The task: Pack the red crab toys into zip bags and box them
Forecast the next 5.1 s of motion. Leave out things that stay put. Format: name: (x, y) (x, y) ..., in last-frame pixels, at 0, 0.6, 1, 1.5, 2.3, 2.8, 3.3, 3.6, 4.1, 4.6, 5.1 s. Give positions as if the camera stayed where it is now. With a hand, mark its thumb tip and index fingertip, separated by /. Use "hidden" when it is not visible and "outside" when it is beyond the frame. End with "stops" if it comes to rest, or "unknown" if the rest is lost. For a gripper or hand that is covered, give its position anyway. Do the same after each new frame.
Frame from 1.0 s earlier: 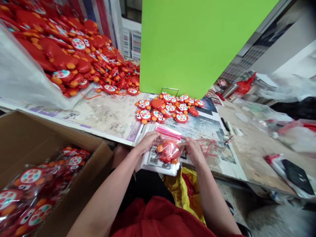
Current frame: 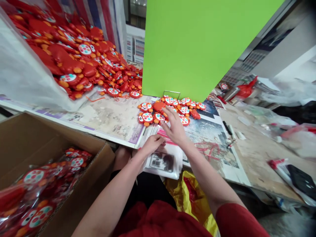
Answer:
red crab toy: (184, 120) (183, 122) (193, 140) (190, 144) (172, 137) (170, 141) (171, 141) (170, 144) (168, 158) (170, 159) (168, 161)
clear bag with pink strip: (163, 157) (165, 155) (166, 158) (168, 155) (167, 157) (166, 156) (167, 156) (167, 155) (169, 155) (169, 154) (166, 158)
right hand: (164, 121)/(163, 108) (181, 131)/(180, 123) (191, 143)/(197, 136) (187, 149)/(189, 138) (175, 133)/(173, 128) (175, 133)/(173, 132) (178, 144)/(176, 136) (179, 145)/(178, 138) (184, 142)/(184, 137) (185, 142)/(184, 137) (166, 139)/(162, 132)

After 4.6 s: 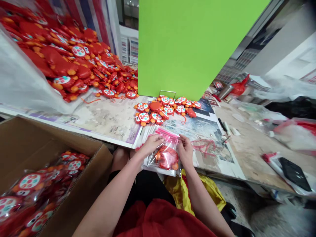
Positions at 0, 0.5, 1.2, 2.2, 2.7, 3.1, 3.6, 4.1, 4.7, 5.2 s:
red crab toy: (167, 157) (164, 159) (165, 159) (171, 145) (169, 147) (170, 149) stops
clear bag with pink strip: (165, 152) (163, 156) (164, 155) (169, 142) (168, 144) (168, 146) (168, 146) (168, 147) stops
left hand: (167, 140)/(163, 144) (163, 142)/(168, 141) (165, 143)/(168, 141) (164, 137)/(161, 140) (165, 139)/(164, 139) (164, 138)/(163, 140) (164, 138)/(162, 141) (164, 138)/(164, 139) (159, 139)/(159, 141) unknown
right hand: (181, 140)/(179, 135) (162, 138)/(158, 131) (178, 136)/(179, 131) (215, 143)/(213, 140) (197, 136)/(195, 131) (184, 135)/(183, 132) (205, 133)/(201, 129) (176, 140)/(175, 139) (182, 142)/(183, 143) (182, 140)/(183, 144)

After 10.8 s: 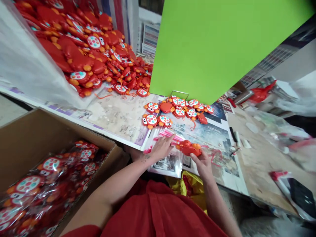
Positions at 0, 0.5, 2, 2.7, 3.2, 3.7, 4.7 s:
red crab toy: (190, 149) (186, 139) (176, 146) (174, 153) (171, 156) (174, 154) (176, 155)
clear bag with pink strip: (167, 157) (168, 154) (170, 154) (173, 150) (169, 154) (172, 151) (175, 153)
left hand: (173, 146)/(174, 134) (172, 145)/(172, 144) (175, 144)/(174, 145) (173, 139)/(171, 139) (171, 140)/(172, 139) (172, 140)/(171, 139) (169, 141)/(168, 143)
right hand: (190, 153)/(193, 146) (191, 142)/(192, 135) (184, 143)/(180, 137) (182, 138)/(180, 130) (169, 136)/(164, 128) (217, 146)/(213, 142) (190, 147)/(188, 147)

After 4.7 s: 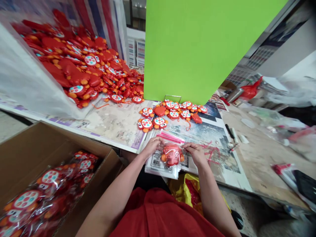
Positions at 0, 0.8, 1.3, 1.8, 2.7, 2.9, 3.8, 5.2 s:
red crab toy: (172, 155) (98, 147) hidden hidden hidden hidden hidden hidden
clear bag with pink strip: (171, 153) (95, 148) hidden hidden hidden hidden hidden hidden
red crab toy: (146, 124) (146, 124) (143, 125) (179, 131) (169, 138) (168, 144) (170, 145) (168, 152)
clear bag with pink strip: hidden (162, 160) (162, 160) (166, 157) (166, 158) (166, 159) (166, 156) (167, 152)
right hand: (185, 146)/(184, 146) (156, 136)/(153, 118) (143, 132)/(140, 121) (178, 136)/(182, 128) (171, 133)/(168, 134) (164, 134)/(162, 139) (175, 142)/(174, 142) (174, 139)/(168, 138)

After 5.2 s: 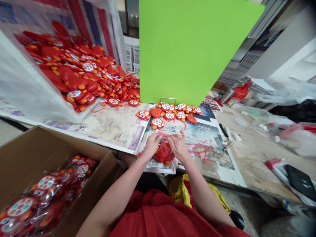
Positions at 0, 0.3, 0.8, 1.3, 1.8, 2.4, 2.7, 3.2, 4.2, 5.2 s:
red crab toy: (164, 152) (166, 152) (168, 154) (167, 154) (167, 152) (168, 152) (167, 152) (171, 146) hidden hidden
clear bag with pink strip: (162, 151) (163, 152) (165, 152) (166, 150) (166, 150) (166, 152) (166, 152) (168, 145) hidden hidden
red crab toy: (157, 123) (157, 123) (157, 123) (157, 123) (157, 123) (157, 123) (157, 123) (157, 123) (161, 121) (185, 136)
left hand: (162, 136)/(163, 138) (164, 138)/(168, 137) (166, 141)/(170, 140) (162, 140)/(162, 141) (161, 141)/(162, 139) (159, 140)/(156, 143) (162, 144)/(155, 143) (159, 138)/(158, 137) (165, 150)/(165, 146) (167, 147)/(166, 146)
right hand: (169, 138)/(164, 138) (165, 136)/(161, 131) (169, 135)/(166, 131) (209, 146)/(207, 141) (176, 143)/(176, 142) (181, 142)/(180, 144) (178, 143)/(178, 147) (182, 138)/(183, 143) (162, 126)/(163, 119) (187, 139)/(190, 135)

